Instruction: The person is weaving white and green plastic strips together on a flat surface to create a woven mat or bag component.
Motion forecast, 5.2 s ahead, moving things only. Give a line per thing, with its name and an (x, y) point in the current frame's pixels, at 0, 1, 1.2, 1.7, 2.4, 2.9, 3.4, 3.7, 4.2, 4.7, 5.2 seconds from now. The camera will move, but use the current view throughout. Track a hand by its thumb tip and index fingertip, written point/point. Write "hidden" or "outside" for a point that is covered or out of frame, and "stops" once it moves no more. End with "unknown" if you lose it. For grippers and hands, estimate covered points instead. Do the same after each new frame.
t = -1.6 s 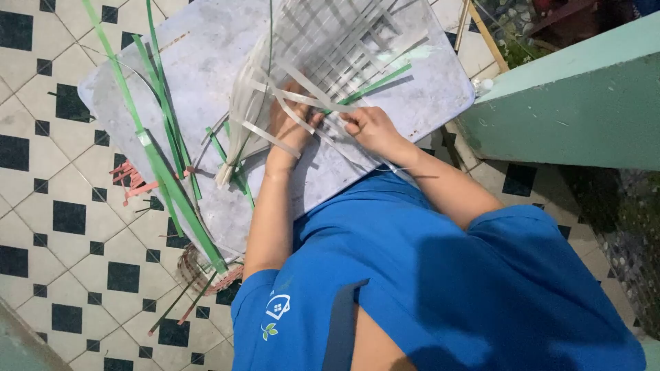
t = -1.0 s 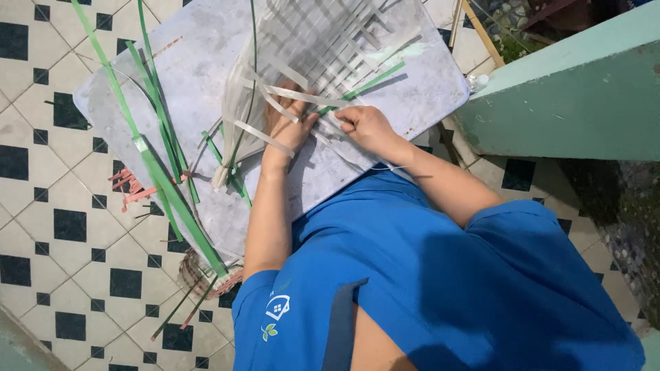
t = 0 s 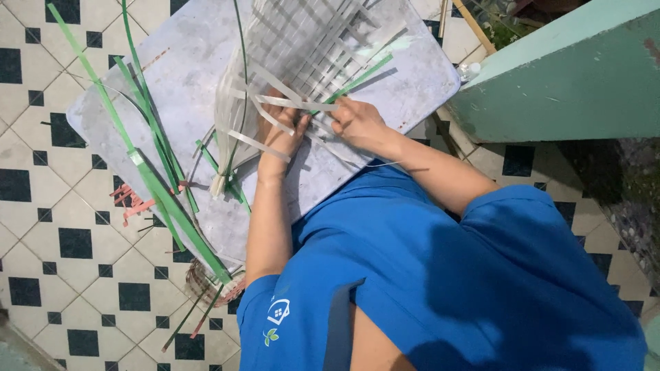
white woven plastic panel: (299, 58) (298, 53) (296, 55) (292, 48) (281, 55) (281, 57) (284, 62) (286, 62) (290, 56) stops
green plastic strip: (332, 99) (333, 97) (331, 97) (326, 101) (319, 105) (314, 108) (313, 113) (315, 117) (322, 114) (325, 110) (316, 107)
left hand: (309, 114)/(304, 96) (309, 114)/(310, 95) (309, 116)/(313, 100) (310, 115)/(308, 98) (301, 102)/(308, 93) (294, 124)/(290, 119) (294, 123)/(300, 120) (290, 124)/(303, 115) (301, 122)/(306, 112) (312, 119)/(305, 108) (303, 122)/(301, 118)
right hand: (336, 121)/(341, 118) (345, 129)/(340, 116) (341, 130)/(338, 125) (355, 91)/(349, 84) (357, 92)/(348, 88) (351, 88)/(345, 81) (354, 94)/(345, 94) (363, 107)/(354, 113) (357, 88)/(347, 86) (381, 173)/(381, 158) (336, 143)/(334, 125)

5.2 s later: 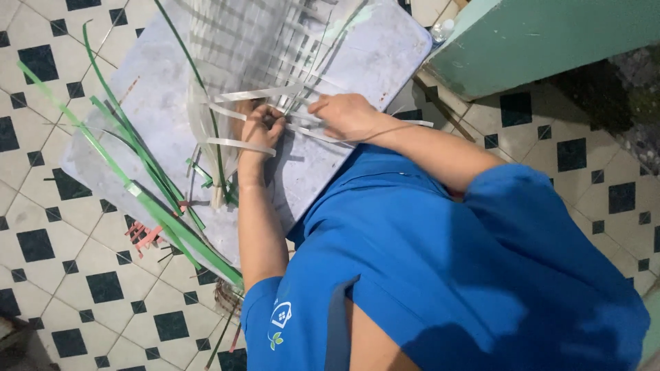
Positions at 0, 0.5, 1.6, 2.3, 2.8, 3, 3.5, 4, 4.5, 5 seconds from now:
white woven plastic panel: (258, 57) (257, 55) (262, 44) (252, 39) (252, 62) (252, 57) (251, 57) (247, 54) (236, 57) (230, 56)
green plastic strip: (294, 101) (297, 101) hidden hidden (290, 117) (295, 124) (301, 89) (291, 72) (286, 86) (282, 87)
left hand: (286, 119)/(283, 115) (286, 113)/(279, 107) (295, 111)/(290, 101) (275, 117)/(269, 103) (283, 108)/(280, 101) (282, 102)/(276, 94) (277, 105)/(279, 98) (279, 106)/(277, 102) (265, 117)/(278, 99) (279, 117)/(273, 94)
right hand: (321, 132)/(315, 114) (311, 120)/(317, 121) (305, 104)/(313, 110) (298, 82)/(296, 59) (334, 114)/(325, 118) (345, 140)/(339, 142) (319, 49)/(319, 48) (296, 18)/(293, 16) (293, 36)/(290, 33) (291, 37)/(286, 28)

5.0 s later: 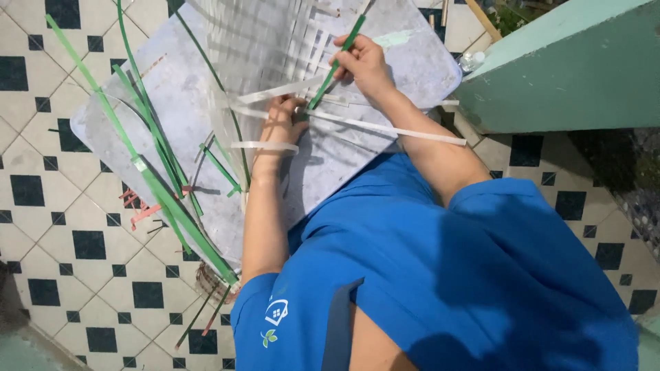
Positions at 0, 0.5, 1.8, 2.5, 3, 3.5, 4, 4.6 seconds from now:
white woven plastic panel: (270, 57) (270, 58) (292, 66) (293, 63) (290, 58) (282, 61) stops
green plastic strip: (317, 98) (315, 96) (337, 104) (338, 105) (334, 103) (331, 104) stops
left hand: (306, 126)/(305, 102) (306, 126)/(306, 104) (312, 128)/(313, 117) (315, 125)/(317, 117) (316, 123)/(317, 114) (315, 106)/(313, 103) (313, 105)/(311, 85) (313, 104)/(311, 83)
right hand: (337, 53)/(334, 43) (324, 56)/(326, 52) (373, 52)/(376, 47) (368, 55)/(366, 51) (367, 24)/(362, 30) (363, 28)/(363, 30) (366, 32)/(360, 29) (352, 31)/(357, 29)

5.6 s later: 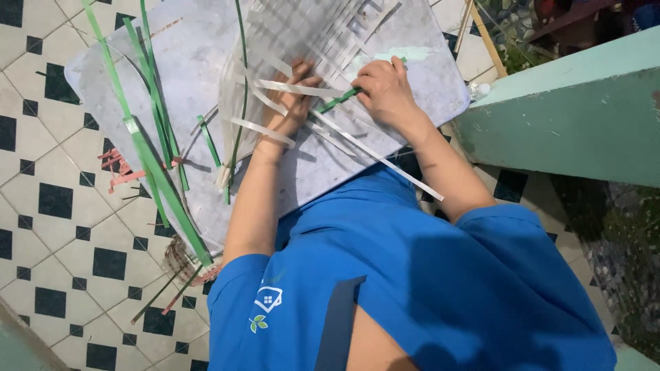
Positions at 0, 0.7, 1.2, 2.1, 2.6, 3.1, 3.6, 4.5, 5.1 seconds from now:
green plastic strip: (332, 104) (328, 98) (330, 97) (337, 95) (339, 93) (345, 91) (338, 92) (338, 94) (330, 96)
left hand: (312, 87)/(320, 82) (316, 88)/(320, 82) (323, 100)/(324, 87) (324, 106)/(330, 94) (327, 106)/(329, 94) (328, 107)/(334, 95) (326, 104)/(330, 73) (327, 103)/(328, 70) (326, 106)/(320, 68)
right hand: (359, 97)/(355, 86) (352, 65)/(354, 71) (353, 77)/(354, 77) (387, 46)/(388, 38) (379, 102)/(382, 97) (396, 35)/(394, 28) (391, 96)/(384, 99) (370, 54)/(368, 41) (364, 68)/(371, 70)

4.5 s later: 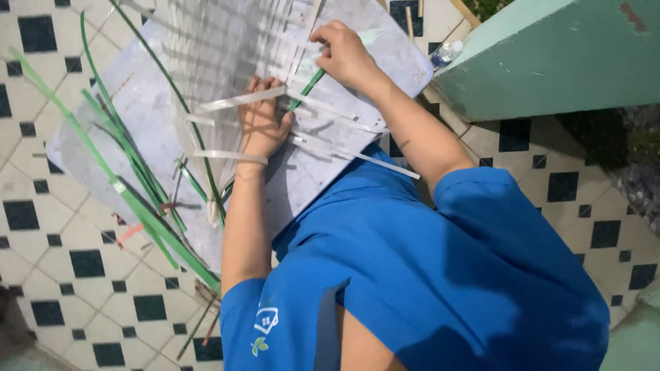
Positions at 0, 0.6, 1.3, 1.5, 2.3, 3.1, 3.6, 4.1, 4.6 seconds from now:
white woven plastic panel: (245, 72) (242, 72) (245, 71) (246, 70) (251, 72) (260, 70) (257, 64) (254, 67) (252, 70)
green plastic strip: (297, 102) (293, 105) (288, 98) (291, 99) (298, 84) (303, 92) (300, 91) (300, 87) (299, 84)
left hand: (290, 114)/(280, 82) (291, 116)/(275, 81) (286, 111)/(277, 86) (288, 112)/(277, 84) (293, 100)/(296, 82) (295, 103)/(295, 83) (296, 100)/(294, 76) (292, 94)/(290, 70) (295, 99)/(285, 69)
right hand: (318, 54)/(311, 42) (318, 69)/(324, 68) (302, 57)/(307, 55) (306, 60)/(308, 55) (311, 51)/(316, 59) (316, 61)/(310, 66) (301, 59)/(300, 59) (283, 68)/(288, 70) (333, 34)/(325, 29)

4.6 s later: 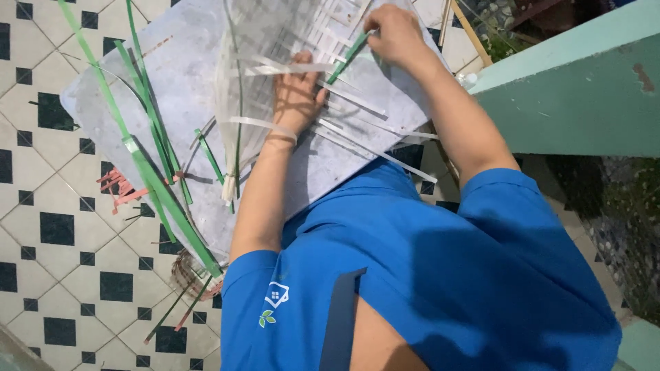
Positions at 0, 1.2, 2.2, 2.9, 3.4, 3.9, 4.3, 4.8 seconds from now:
white woven plastic panel: (289, 57) (272, 59) (265, 74) (275, 79) (278, 64) (276, 53) (289, 76) (281, 92)
green plastic strip: (331, 79) (322, 89) (329, 84) (329, 77) (319, 93) (309, 108) (304, 118) (299, 123)
left hand: (324, 93)/(321, 62) (313, 102)/(312, 81) (337, 94)/(334, 73) (330, 81)/(322, 63) (339, 84)/(334, 57) (233, 144)/(173, 130) (217, 146)/(200, 122) (218, 166)/(200, 128)
right hand: (373, 38)/(367, 32) (358, 47)/(357, 45) (356, 46)/(357, 45) (360, 45)/(361, 41) (325, 79)/(328, 70) (329, 77)/(321, 81) (337, 84)/(330, 79) (337, 84)/(336, 88)

